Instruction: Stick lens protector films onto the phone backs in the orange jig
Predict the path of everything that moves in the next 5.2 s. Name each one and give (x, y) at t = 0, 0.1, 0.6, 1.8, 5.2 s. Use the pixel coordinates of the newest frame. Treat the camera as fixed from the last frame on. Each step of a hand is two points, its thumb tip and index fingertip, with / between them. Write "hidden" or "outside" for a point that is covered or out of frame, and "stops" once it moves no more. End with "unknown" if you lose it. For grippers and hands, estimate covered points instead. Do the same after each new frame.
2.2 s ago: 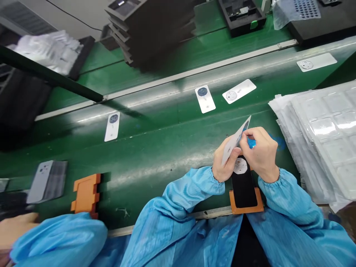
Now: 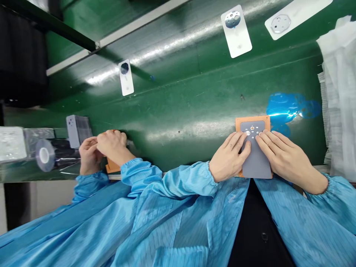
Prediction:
white phone back cover: (256, 150) (256, 150) (256, 150) (301, 83) (229, 26)
white phone back cover: (236, 31) (236, 31) (236, 31) (236, 31) (211, 47)
left hand: (243, 159)/(249, 144) (242, 162)/(250, 145) (257, 124)/(251, 120) (264, 103)/(252, 111) (234, 61)/(224, 70)
right hand: (267, 151)/(255, 139) (267, 153)/(256, 140) (268, 153)/(257, 141) (273, 105)/(272, 102) (351, 136)/(350, 119)

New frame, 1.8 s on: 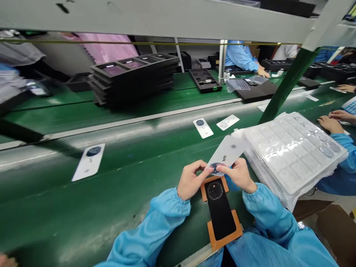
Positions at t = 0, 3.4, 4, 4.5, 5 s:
white phone back cover: (225, 155) (190, 135) stops
white phone back cover: (203, 128) (184, 145) (190, 143) (210, 156) (218, 163)
round white lens film: hidden (252, 173) (214, 189) (211, 184) (211, 184)
left hand: (214, 166)/(210, 172) (195, 148)/(190, 151) (196, 148)/(196, 152) (206, 159)/(214, 159) (214, 167)/(218, 155)
right hand: (218, 166)/(218, 164) (258, 173)/(253, 165) (224, 197)/(216, 198) (214, 157)/(215, 158) (217, 156)/(215, 159)

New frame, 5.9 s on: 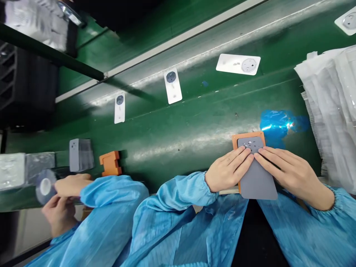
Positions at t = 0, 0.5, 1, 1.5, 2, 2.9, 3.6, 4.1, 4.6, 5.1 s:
white phone back cover: (256, 168) (254, 166) (253, 165) (254, 163) (255, 85) (241, 63) stops
white phone back cover: (173, 85) (173, 85) (173, 85) (173, 85) (173, 85) hidden hidden (227, 84) (197, 96) (195, 104)
round white lens film: hidden hidden hidden hidden hidden hidden hidden (268, 141) (248, 147) (245, 148)
left hand: (244, 169)/(255, 158) (240, 162)/(246, 151) (240, 174)/(245, 155) (253, 140)/(244, 137) (210, 92)/(208, 89) unknown
right hand: (268, 167)/(254, 160) (263, 159)/(249, 148) (266, 168)/(251, 155) (265, 169)/(253, 156) (245, 101)/(244, 103) outside unknown

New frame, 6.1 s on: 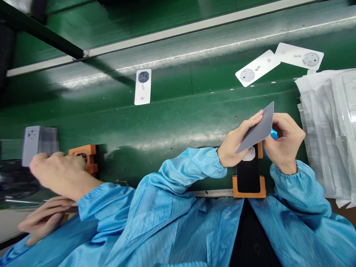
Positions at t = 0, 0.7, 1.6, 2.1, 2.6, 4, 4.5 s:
white phone back cover: (257, 129) (264, 132) (255, 172) (252, 170) (250, 169) (303, 135) (305, 130)
left hand: (253, 138)/(264, 113) (260, 143)/(269, 119) (244, 176)/(253, 164) (238, 168)/(245, 158) (238, 168)/(243, 158) (262, 146)/(261, 135) (273, 149)/(258, 142)
right hand: (262, 124)/(260, 124) (267, 123)/(264, 129) (267, 175)/(253, 168) (264, 172)/(250, 165) (261, 169)/(247, 158) unknown

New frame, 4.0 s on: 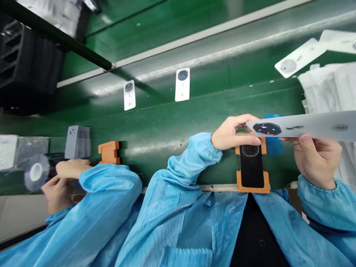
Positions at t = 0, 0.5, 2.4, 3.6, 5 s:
white phone back cover: (303, 128) (303, 123) (276, 52) stops
white phone back cover: (182, 84) (182, 84) (209, 91) hidden (260, 122)
round white lens film: hidden hidden outside (247, 147) (247, 147)
left hand: (260, 135)/(262, 128) (270, 138)/(259, 134) (205, 70)/(204, 74) unknown

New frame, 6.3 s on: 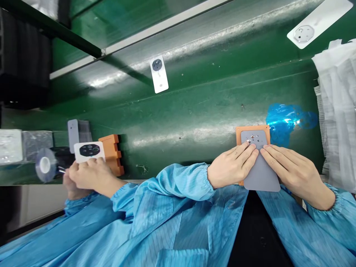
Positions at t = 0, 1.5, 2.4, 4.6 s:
white phone back cover: (259, 160) (293, 138) (310, 128) (275, 50)
white phone back cover: (159, 73) (159, 73) (159, 73) (193, 56)
left hand: (251, 165)/(256, 151) (260, 142)/(267, 128) (282, 130)/(275, 133) (204, 64)/(184, 50)
right hand: (272, 161)/(258, 154) (314, 142)/(316, 137) (315, 131)/(316, 127) unknown

